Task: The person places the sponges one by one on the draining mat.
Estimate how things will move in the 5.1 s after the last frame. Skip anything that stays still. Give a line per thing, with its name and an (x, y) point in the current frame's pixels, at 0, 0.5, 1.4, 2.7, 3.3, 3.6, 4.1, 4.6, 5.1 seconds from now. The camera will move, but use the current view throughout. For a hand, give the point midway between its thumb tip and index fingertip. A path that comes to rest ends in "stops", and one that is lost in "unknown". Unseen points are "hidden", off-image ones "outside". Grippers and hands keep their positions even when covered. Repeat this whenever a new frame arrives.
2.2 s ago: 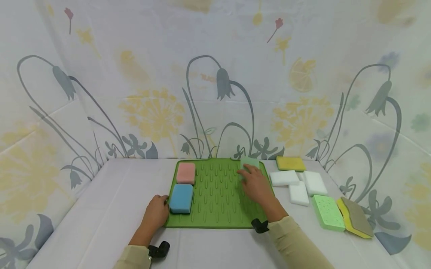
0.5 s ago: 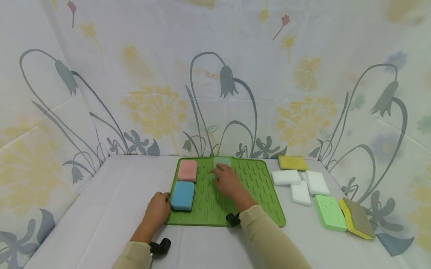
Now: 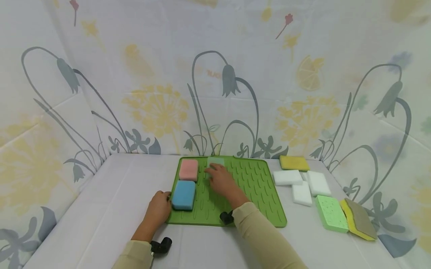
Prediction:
muted green sponge: (215, 167) (211, 168) (208, 169) stops
right hand: (209, 174) (204, 175) (204, 175) (211, 179) (221, 179) (228, 178) (241, 177) (253, 176) (264, 174)

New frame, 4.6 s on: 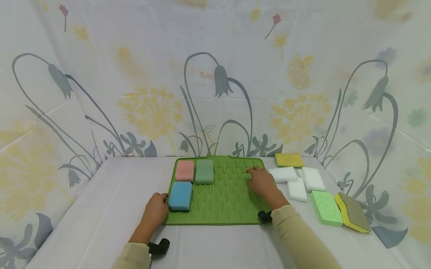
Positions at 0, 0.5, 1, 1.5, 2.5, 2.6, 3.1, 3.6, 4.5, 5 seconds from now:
white sponge: (283, 174) (283, 174) (283, 174) (283, 174) (285, 173) (285, 173) (286, 173) (286, 173) (280, 168) (267, 171)
right hand: (249, 174) (260, 172) (267, 171) (269, 171) (274, 173) (275, 174) (275, 173) (277, 175) (273, 174) (262, 179)

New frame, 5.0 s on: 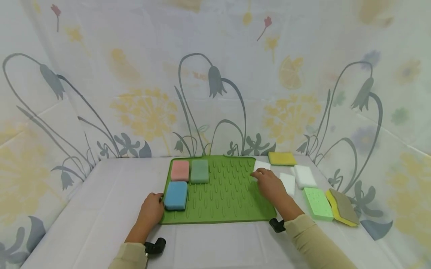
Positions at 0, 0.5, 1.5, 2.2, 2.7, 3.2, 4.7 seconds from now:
white sponge: (261, 169) (247, 174) (221, 182) (210, 184) (203, 189) (200, 192) (198, 193)
right hand: (256, 178) (243, 182) (219, 191) (207, 193) (201, 198) (197, 199) (195, 201)

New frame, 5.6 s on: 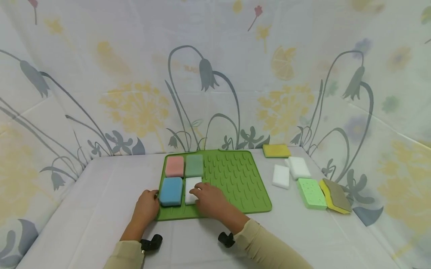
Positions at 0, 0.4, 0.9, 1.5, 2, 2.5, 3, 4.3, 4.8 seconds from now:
right hand: (196, 195) (203, 192) (211, 187) (227, 184) (240, 183) (260, 179) (270, 180) (276, 180) (274, 179)

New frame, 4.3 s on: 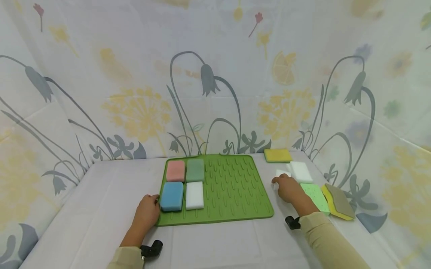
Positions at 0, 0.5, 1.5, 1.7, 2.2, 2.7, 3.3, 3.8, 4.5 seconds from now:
white sponge: (282, 180) (280, 178) (269, 169) (265, 168) (253, 167) (244, 166) (232, 164) (226, 163) (218, 163)
right hand: (278, 185) (275, 184) (265, 176) (262, 176) (252, 174) (242, 173) (230, 172) (223, 170) (216, 171)

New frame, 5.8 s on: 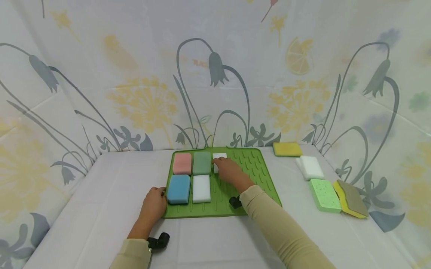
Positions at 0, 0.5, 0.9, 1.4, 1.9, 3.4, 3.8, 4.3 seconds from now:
right hand: (218, 166) (217, 168) (219, 168) (218, 168) (223, 170) (256, 169) (269, 170) (283, 170)

